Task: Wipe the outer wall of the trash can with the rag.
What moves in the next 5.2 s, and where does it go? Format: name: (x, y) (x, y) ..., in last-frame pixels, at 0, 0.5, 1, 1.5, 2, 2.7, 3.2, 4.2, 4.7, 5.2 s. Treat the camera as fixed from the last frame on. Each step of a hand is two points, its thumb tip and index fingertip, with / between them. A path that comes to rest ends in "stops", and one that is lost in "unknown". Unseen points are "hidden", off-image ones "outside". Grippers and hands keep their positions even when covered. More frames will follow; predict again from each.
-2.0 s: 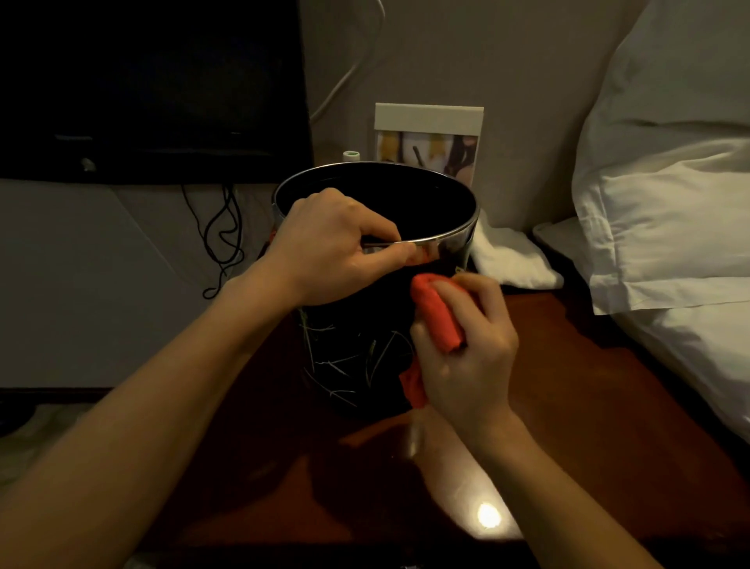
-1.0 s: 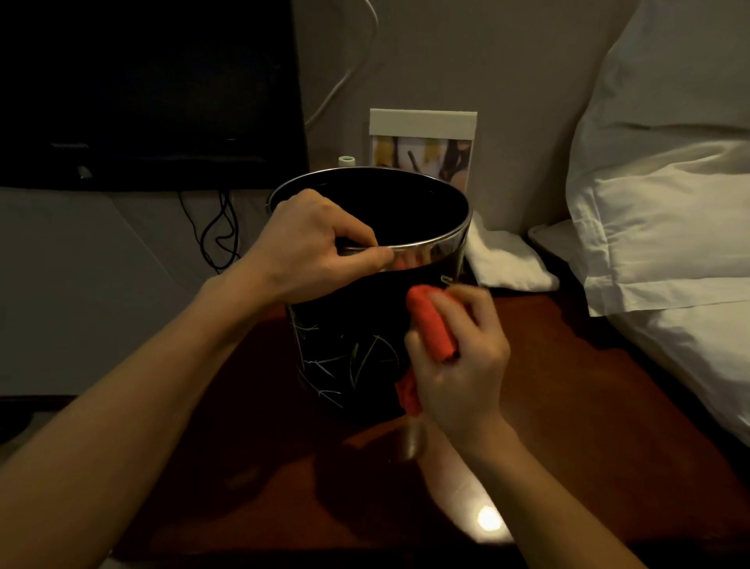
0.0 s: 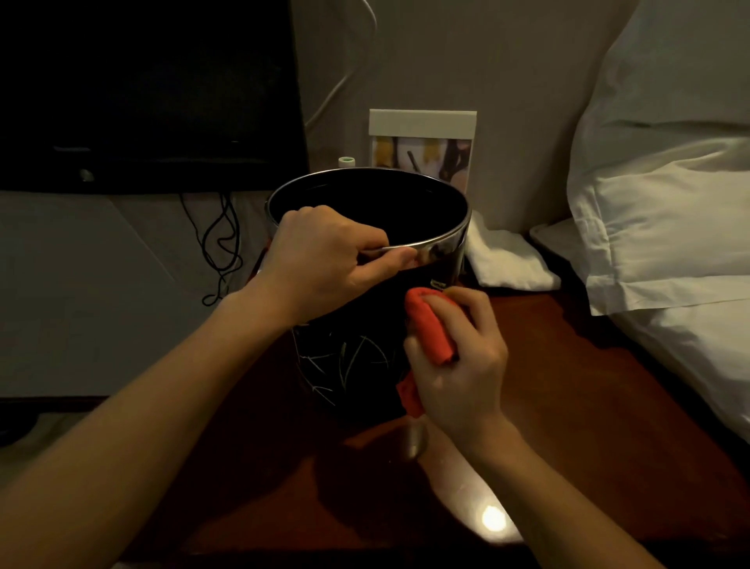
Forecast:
red rag: (428, 340) (433, 335) (441, 327) (428, 319) (431, 317) (416, 346) (414, 351) (407, 365) stops
left hand: (410, 238)/(373, 264) (404, 240)/(371, 265) (402, 241)/(367, 266) (390, 240)/(361, 262) (392, 247)/(393, 233) (391, 247)/(390, 236) (379, 257)/(382, 244) (370, 258)/(363, 251) (365, 258)/(360, 249) (357, 253)/(352, 250)
right hand: (415, 323)/(426, 291) (418, 324)/(429, 291) (422, 298)/(433, 282) (411, 295)/(419, 279) (419, 286)/(426, 272) (399, 326)/(407, 309) (399, 325)/(407, 307) (397, 337)/(403, 320) stops

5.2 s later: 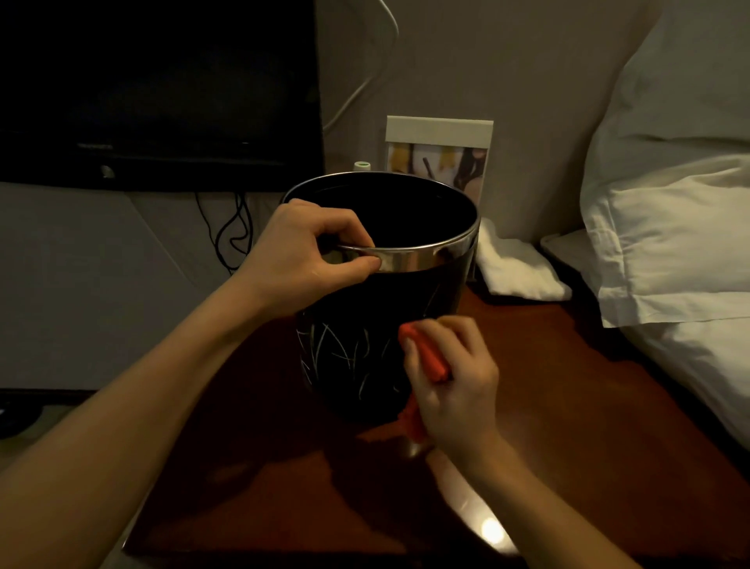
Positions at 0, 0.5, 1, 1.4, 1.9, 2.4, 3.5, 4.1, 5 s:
black trash can with silver rim: (376, 299) (377, 300) (389, 301) (391, 303) stops
red rag: (424, 366) (436, 346) (456, 329) (444, 327) (422, 326) (456, 312) (401, 319) (427, 320) (502, 329)
left hand: (380, 256)/(374, 253) (404, 237)/(408, 250) (354, 238)/(369, 245) (384, 244)/(397, 254) (391, 243)/(401, 253) (392, 243)/(402, 252) (394, 243)/(404, 253) (392, 242)/(402, 255) (420, 250)/(409, 263)
right hand: (412, 339)/(419, 321) (424, 320)/(430, 303) (450, 294)/(455, 280) (434, 292)/(442, 278) (417, 287)/(427, 276) (446, 271)/(455, 267) (400, 281)/(413, 271) (426, 281)/(438, 274) (495, 294)/(502, 289)

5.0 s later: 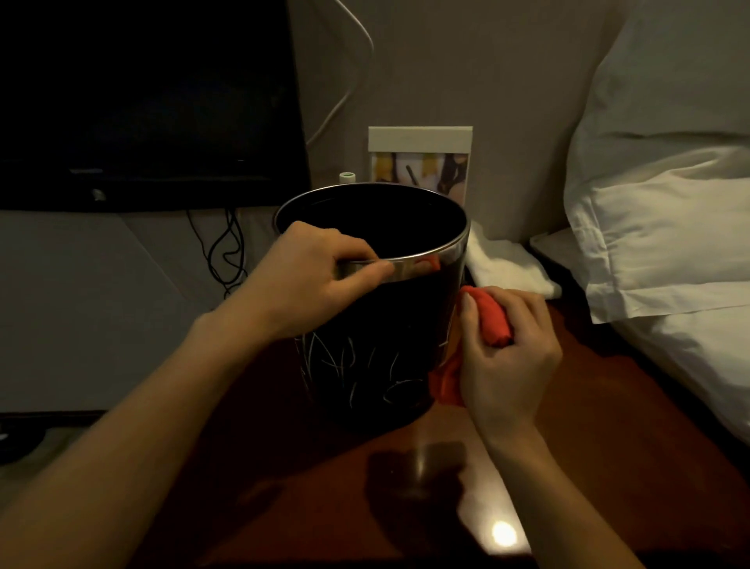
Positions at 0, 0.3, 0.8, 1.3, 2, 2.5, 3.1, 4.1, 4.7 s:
red rag: (480, 331) (458, 348) (406, 388) (406, 391) (433, 346) (431, 344) (406, 380) (433, 354) (433, 368)
left hand: (392, 258)/(385, 270) (394, 248)/(389, 273) (381, 246)/(377, 270) (367, 247)/(368, 265) (370, 258)/(381, 256) (367, 258)/(377, 255) (369, 257)/(371, 256) (398, 264)/(396, 259) (386, 264)/(387, 257)
right hand: (472, 297)/(479, 291) (443, 313)/(451, 303) (391, 363)/(399, 343) (390, 364)/(397, 345) (423, 320)/(430, 302) (414, 328)/(422, 309) (392, 345)/(401, 327) (417, 334)/(425, 315) (419, 338)/(426, 321)

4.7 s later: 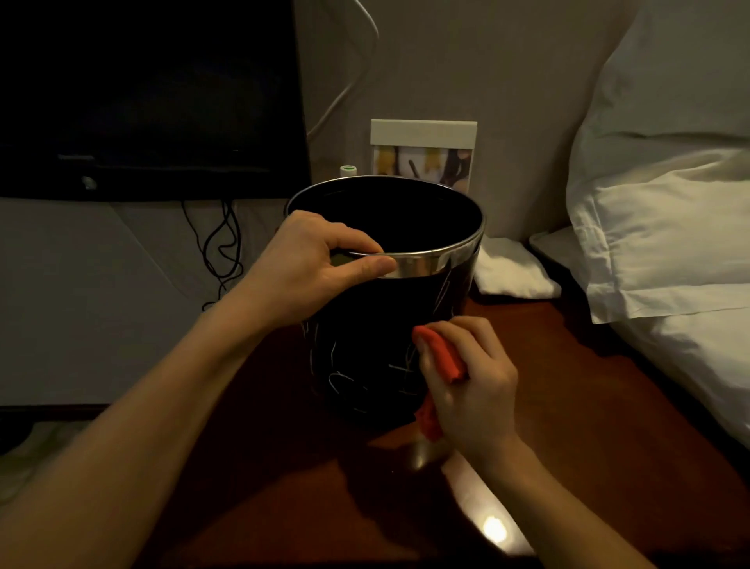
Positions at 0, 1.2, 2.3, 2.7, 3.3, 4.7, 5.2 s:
black trash can with silver rim: (382, 304) (391, 307) (394, 308) (396, 307) (406, 316) (398, 311) (399, 311)
red rag: (438, 367) (491, 305) (425, 396) (449, 388) (488, 349) (450, 372) (439, 381)
left hand: (395, 260)/(394, 254) (395, 262)/(396, 266) (393, 262)/(394, 265) (399, 262)/(396, 262) (444, 289)/(429, 276) (413, 277)/(403, 275) (415, 276)/(407, 273)
right hand: (424, 336)/(432, 320) (476, 276)/(480, 270) (413, 367)/(420, 348) (440, 361)/(445, 345) (482, 314)/(488, 302) (437, 343)/(445, 322) (429, 346)/(436, 326)

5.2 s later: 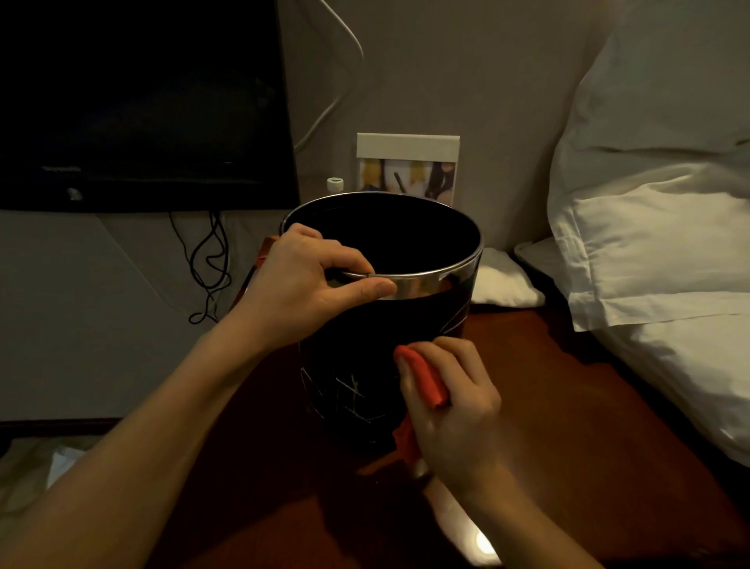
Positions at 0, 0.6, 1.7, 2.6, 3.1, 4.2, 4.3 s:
red rag: (420, 389) (426, 390) (420, 396) (429, 377) (429, 396) (447, 350) (470, 317)
left hand: (393, 287)/(385, 284) (387, 282)/(381, 282) (399, 263)/(396, 277) (365, 260)/(364, 278) (371, 272)/(363, 278) (409, 276)/(397, 277) (409, 275)/(397, 277)
right hand: (410, 356)/(417, 335) (417, 356)/(424, 335) (410, 365)/(417, 343) (416, 354)/(424, 335) (415, 371)/(419, 353) (445, 311)/(451, 301) (466, 285)/(471, 280)

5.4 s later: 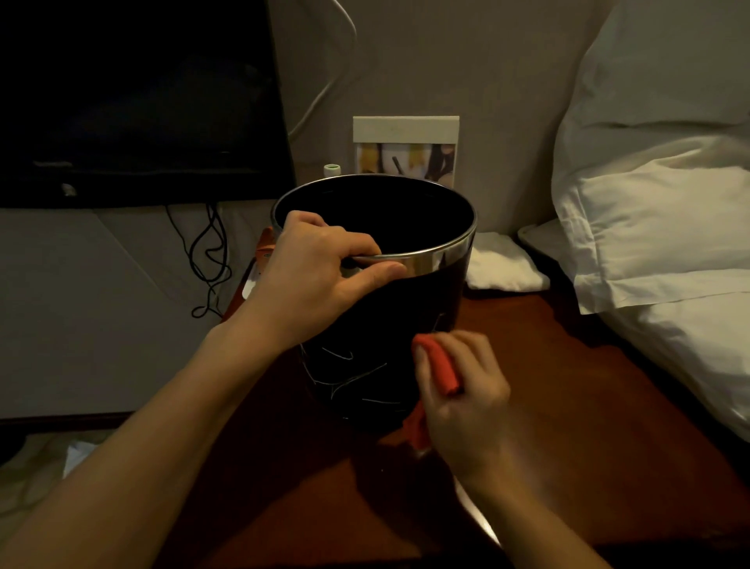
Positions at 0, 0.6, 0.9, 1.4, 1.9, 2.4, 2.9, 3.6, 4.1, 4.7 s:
red rag: (435, 378) (447, 373) (443, 377) (441, 386) (471, 375) (440, 382) (442, 372) (434, 379) (445, 378) (472, 355)
left hand: (404, 263)/(394, 265) (404, 264)/(395, 264) (399, 265)/(392, 263) (383, 261)/(371, 268) (421, 276)/(397, 281) (400, 270)/(382, 274) (395, 267)/(382, 271) (391, 267)/(381, 270) (373, 261)/(366, 263) (387, 270)/(376, 270)
right hand: (423, 347)/(431, 332) (438, 335)/(446, 326) (430, 345)/(435, 335) (430, 357)/(432, 346) (464, 343)/(462, 330) (427, 351)/(430, 340) (428, 340)/(436, 328) (425, 342)/(430, 329) (432, 351)/(433, 338) (473, 313)/(474, 304)

